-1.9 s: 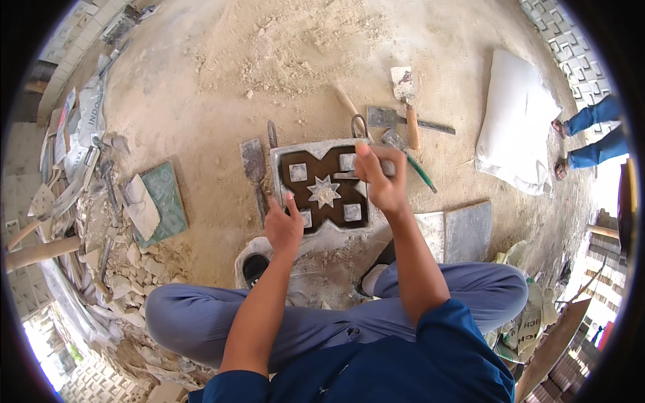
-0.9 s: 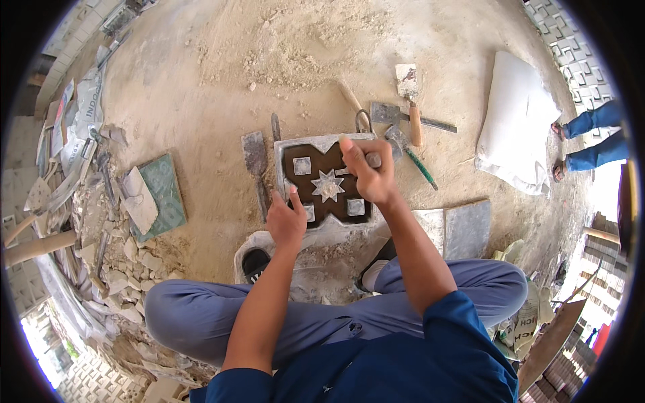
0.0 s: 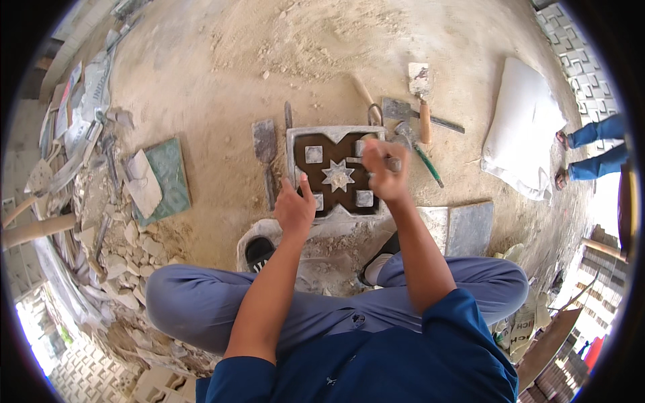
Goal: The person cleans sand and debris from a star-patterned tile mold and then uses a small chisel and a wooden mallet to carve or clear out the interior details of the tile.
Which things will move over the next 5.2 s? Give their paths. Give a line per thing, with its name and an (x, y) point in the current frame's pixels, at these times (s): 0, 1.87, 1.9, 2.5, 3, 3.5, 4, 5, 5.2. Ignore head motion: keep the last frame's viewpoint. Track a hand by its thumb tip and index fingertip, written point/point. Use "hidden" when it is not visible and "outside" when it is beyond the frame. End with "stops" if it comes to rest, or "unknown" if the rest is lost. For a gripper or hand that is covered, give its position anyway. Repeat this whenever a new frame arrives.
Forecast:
small metal chisel with dark handle: (367, 161) (392, 162) (392, 161) (381, 170) (379, 170) (383, 173) (376, 172) (388, 170) (375, 169)
right hand: (370, 141)/(376, 168) (449, 138)/(414, 151) (451, 139)/(414, 153) (425, 149)/(404, 176) (421, 162)/(396, 186) (429, 176)/(396, 192) (413, 172)/(386, 184) (444, 163)/(410, 178) (421, 157)/(389, 178)

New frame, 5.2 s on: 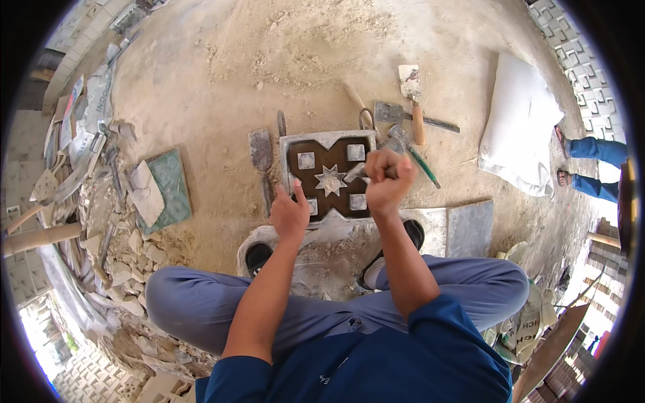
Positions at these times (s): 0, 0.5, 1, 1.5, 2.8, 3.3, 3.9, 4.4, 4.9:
right hand: (411, 156)/(382, 179) (365, 144)/(365, 172) (367, 142)/(366, 168) (375, 143)/(370, 169) (381, 146)/(374, 174) (382, 139)/(376, 166) (403, 139)/(391, 168) (371, 133)/(376, 158) (377, 120)/(375, 147)

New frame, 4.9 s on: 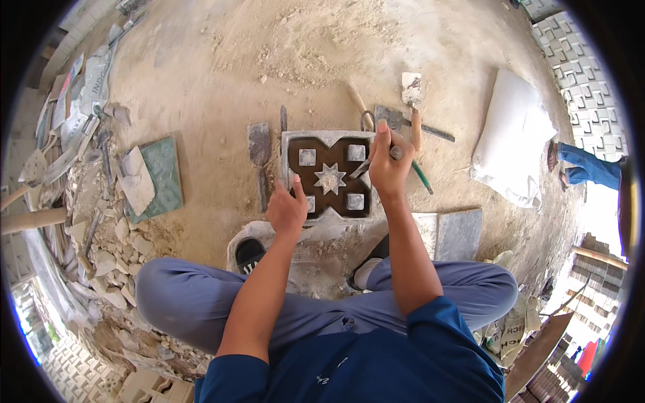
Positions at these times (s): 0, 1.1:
right hand: (382, 122)/(377, 148) (384, 136)/(376, 159)

